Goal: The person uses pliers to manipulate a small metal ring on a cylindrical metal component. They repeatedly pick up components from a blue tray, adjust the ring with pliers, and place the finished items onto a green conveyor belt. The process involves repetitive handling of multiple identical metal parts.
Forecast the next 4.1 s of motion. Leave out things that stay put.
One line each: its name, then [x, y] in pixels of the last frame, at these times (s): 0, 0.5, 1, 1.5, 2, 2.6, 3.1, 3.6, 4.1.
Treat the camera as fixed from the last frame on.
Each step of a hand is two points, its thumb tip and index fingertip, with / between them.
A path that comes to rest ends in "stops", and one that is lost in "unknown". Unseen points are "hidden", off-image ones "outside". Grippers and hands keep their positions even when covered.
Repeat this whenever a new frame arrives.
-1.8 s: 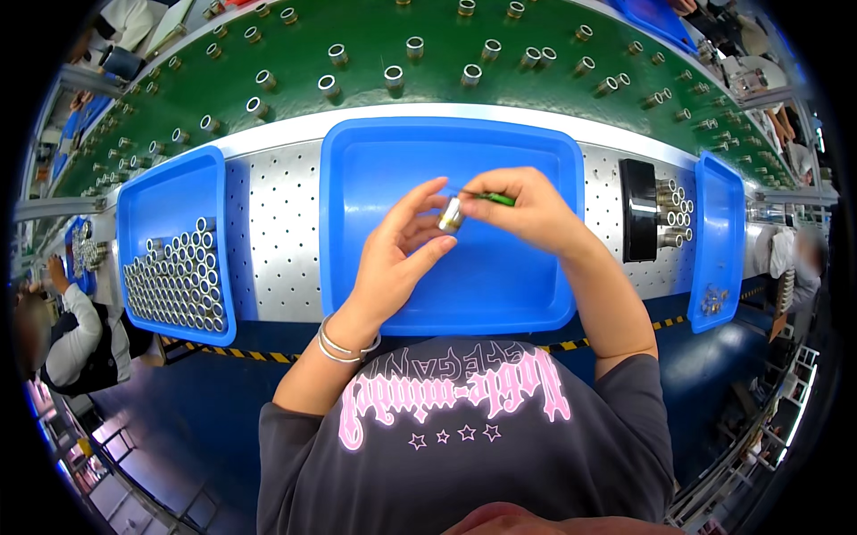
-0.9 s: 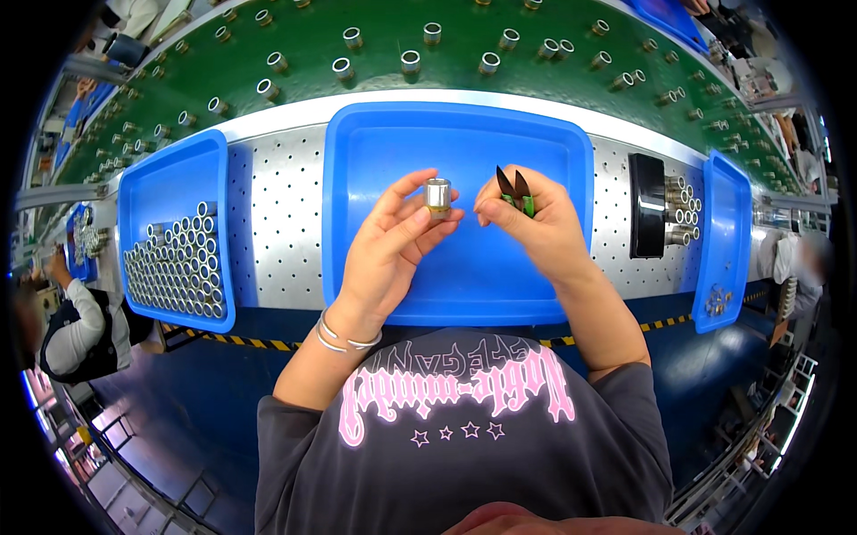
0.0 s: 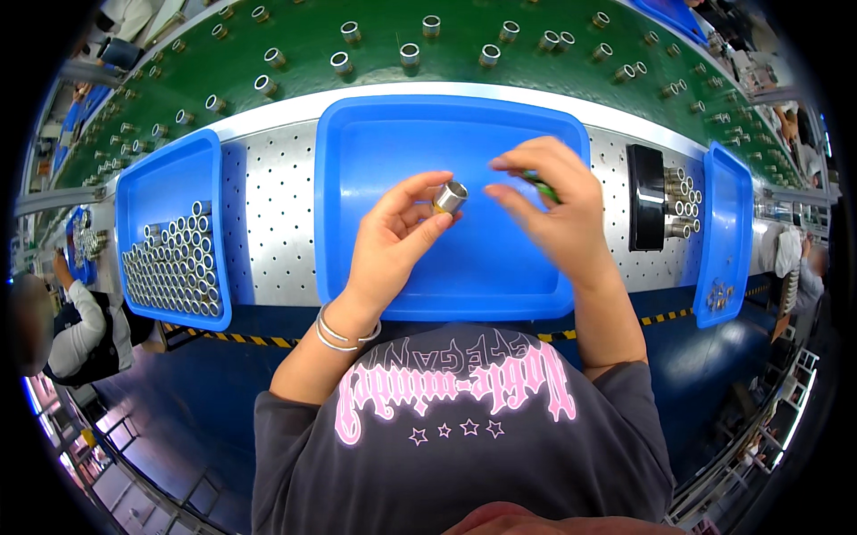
green-handled snips: [538, 185] [545, 164] [524, 150] [588, 119] [589, 141] [465, 200] [477, 183] [469, 194] [470, 194]
silver metal cylinder: [450, 199] [447, 198] [449, 203] [449, 196] [440, 190] [438, 199] [420, 175] [423, 182] [424, 182]
left hand: [451, 220]/[446, 177] [439, 211]/[442, 172] [446, 219]/[445, 179] [448, 216]/[446, 171] [439, 207]/[437, 169] [437, 214]/[438, 174] [417, 191]/[411, 155] [427, 200]/[415, 161] [429, 201]/[417, 161]
right hand: [495, 188]/[503, 164] [507, 181]/[510, 177] [494, 169]/[489, 172] [563, 112]/[550, 115] [569, 150]/[542, 114] [454, 208]/[442, 189] [461, 193]/[463, 171] [459, 199]/[459, 186] [460, 197]/[461, 186]

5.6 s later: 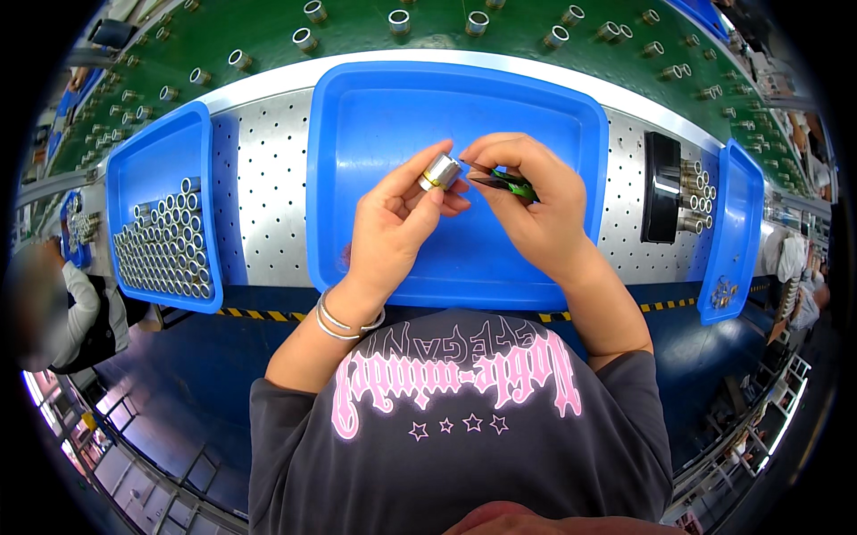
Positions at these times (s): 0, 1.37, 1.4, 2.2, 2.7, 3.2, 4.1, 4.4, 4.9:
green-handled snips: [502, 181] [482, 175] [482, 175] [587, 101] [620, 80] [620, 88] [626, 79] [621, 78] [611, 74]
silver metal cylinder: [441, 174] [427, 160] [427, 160] [493, 0] [509, 6] stops
left hand: [443, 188]/[444, 144] [435, 181]/[423, 132] [435, 181]/[423, 132] [347, 203]/[348, 179] [297, 223]/[288, 206] [300, 231]/[281, 216] [293, 254]/[287, 244] [281, 269]/[276, 268] [352, 231]/[349, 199]
right hand: [481, 183]/[480, 161] [466, 181]/[460, 163] [466, 181]/[461, 163] outside [604, 70]/[599, 74] [612, 76]/[602, 86] [611, 70]/[603, 79] [606, 66]/[599, 77] [594, 67]/[595, 66]

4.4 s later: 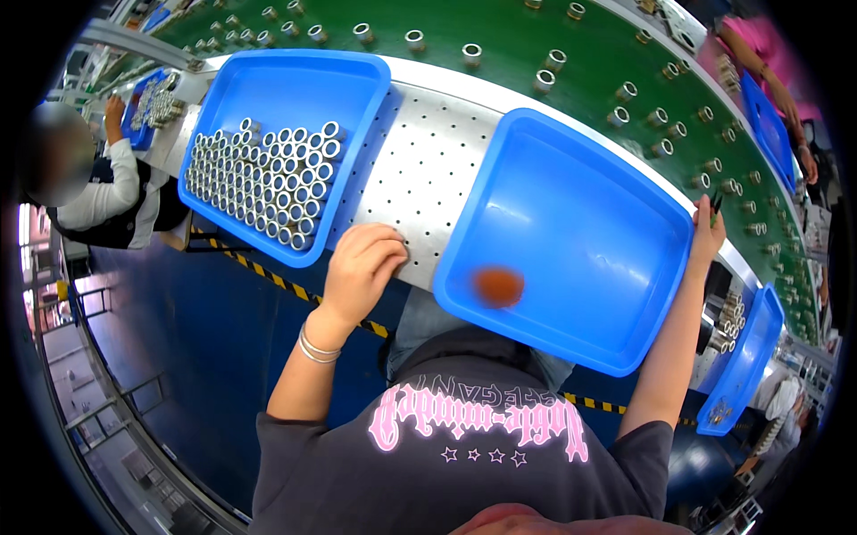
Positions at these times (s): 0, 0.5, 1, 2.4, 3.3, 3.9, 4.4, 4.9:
green-handled snips: [714, 210] [708, 204] [698, 189] [647, 286] [651, 306] [668, 296] [676, 295] [706, 276]
silver metal cylinder: [700, 182] [700, 182] [696, 181] [604, 264] [596, 265] [604, 288] [606, 286] [607, 281]
left hand: [398, 255]/[396, 252] [485, 252]/[501, 224] [517, 263]/[532, 248] [587, 272]/[589, 234] [586, 277]/[586, 231] [588, 300]/[595, 255] [589, 296]/[600, 256] [591, 293]/[597, 248]
right hand: [707, 196]/[698, 202] [699, 194]/[699, 193] [694, 180]/[695, 179] [627, 283]/[619, 283] [625, 299]/[632, 285] [644, 282]/[648, 279] [651, 289]/[643, 288] [695, 259]/[684, 258]

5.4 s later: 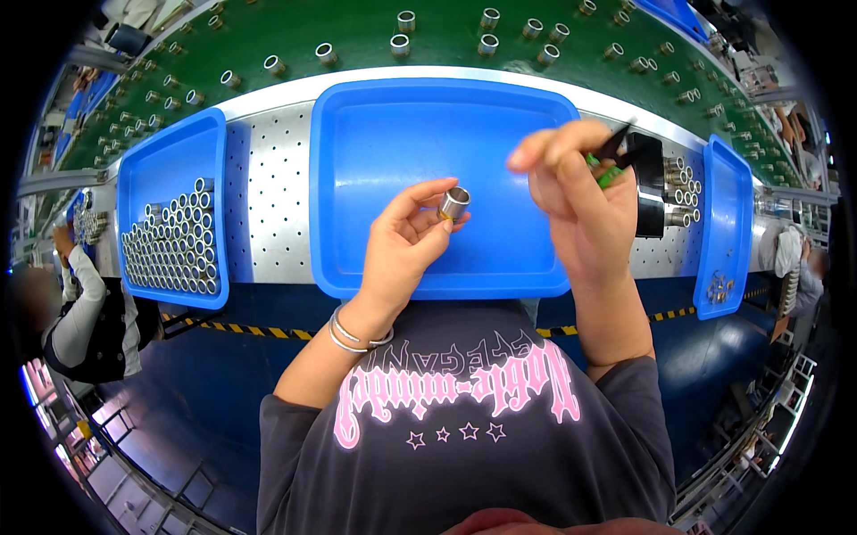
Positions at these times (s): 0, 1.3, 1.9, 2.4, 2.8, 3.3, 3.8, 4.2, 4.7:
green-handled snips: [609, 160] [484, 211] [472, 216] [466, 228] [467, 226] [469, 227] [463, 232] [469, 227] [460, 235]
silver metal cylinder: [454, 203] [431, 195] [430, 199] [433, 204] [432, 203] [435, 205] [429, 208] stops
left hand: [454, 221]/[452, 179] [434, 212]/[419, 170] [436, 217]/[420, 175] [438, 225]/[420, 180] [437, 224]/[419, 179] [440, 225]/[422, 180] [432, 228]/[415, 187] [433, 223]/[417, 184] [434, 233]/[413, 188]
right hand: [571, 159]/[541, 151] [467, 218]/[469, 202] [468, 226]/[474, 210] [466, 238]/[479, 221] [469, 236]/[480, 221] [470, 237]/[482, 222] [464, 242]/[472, 224] [472, 239]/[480, 220] [463, 248]/[472, 228]

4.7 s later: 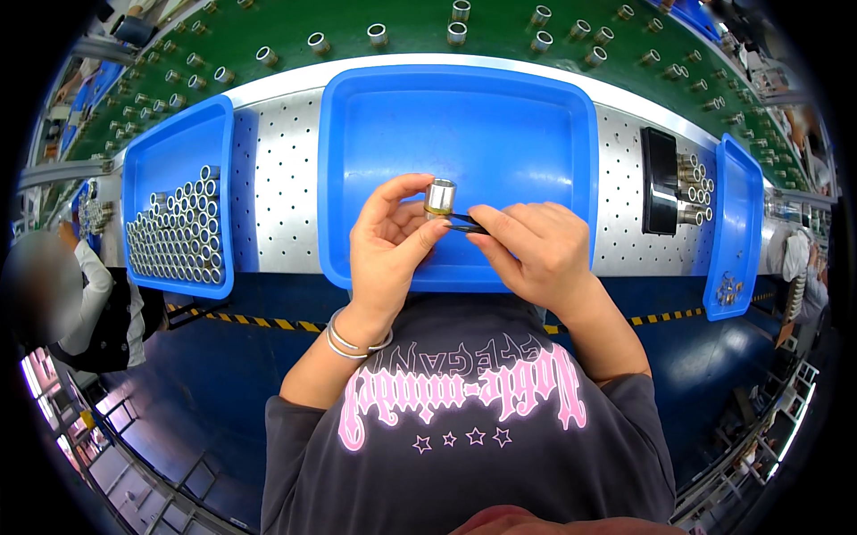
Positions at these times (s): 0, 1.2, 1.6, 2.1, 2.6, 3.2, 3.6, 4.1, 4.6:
green-handled snips: [473, 225] [495, 208] [515, 192] [509, 208] [565, 202] [501, 214] stops
silver metal cylinder: [439, 198] [444, 191] [452, 196] [455, 198] stops
left hand: [446, 223]/[424, 176] [440, 206]/[437, 166] [435, 200]/[444, 169] [457, 217]/[456, 177] [464, 216]/[465, 175] [464, 224]/[448, 169] [466, 225]/[449, 167] stops
right hand: [475, 238]/[486, 218] [478, 218]/[481, 199] [486, 194]/[488, 184] [493, 209]/[494, 189] [533, 195]/[539, 168] [494, 225]/[496, 207] stops

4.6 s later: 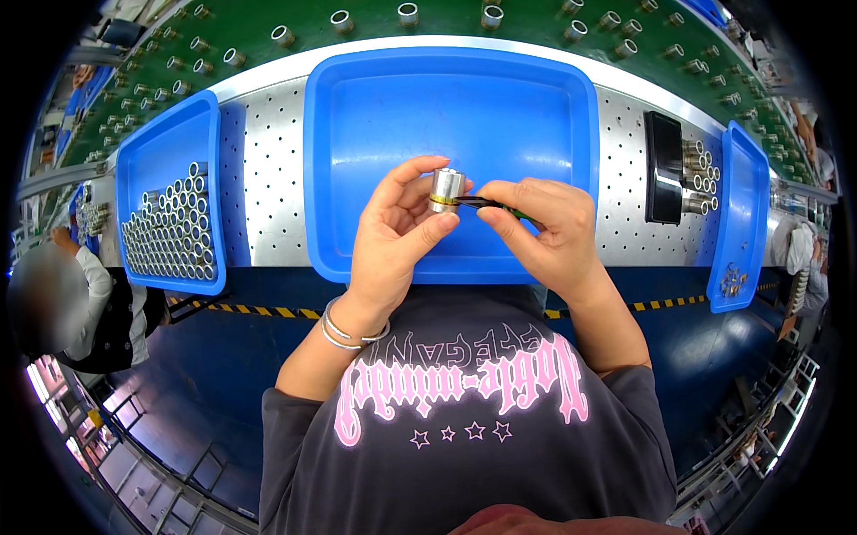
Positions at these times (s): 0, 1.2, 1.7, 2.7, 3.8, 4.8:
green-handled snips: [493, 205] [515, 186] [510, 181] hidden [575, 60] [700, 55]
silver metal cylinder: [446, 190] [466, 201] [464, 199] outside outside outside
left hand: [459, 218]/[441, 157] [476, 231]/[465, 170] [472, 223]/[459, 176] [422, 154]/[428, 97] [456, 147]/[470, 114] [482, 161]/[505, 118]
right hand: [484, 213]/[485, 198] [490, 197]/[476, 190] [484, 191]/[471, 181] [453, 3]/outside [558, 45]/[555, 47] [685, 39]/[680, 32]

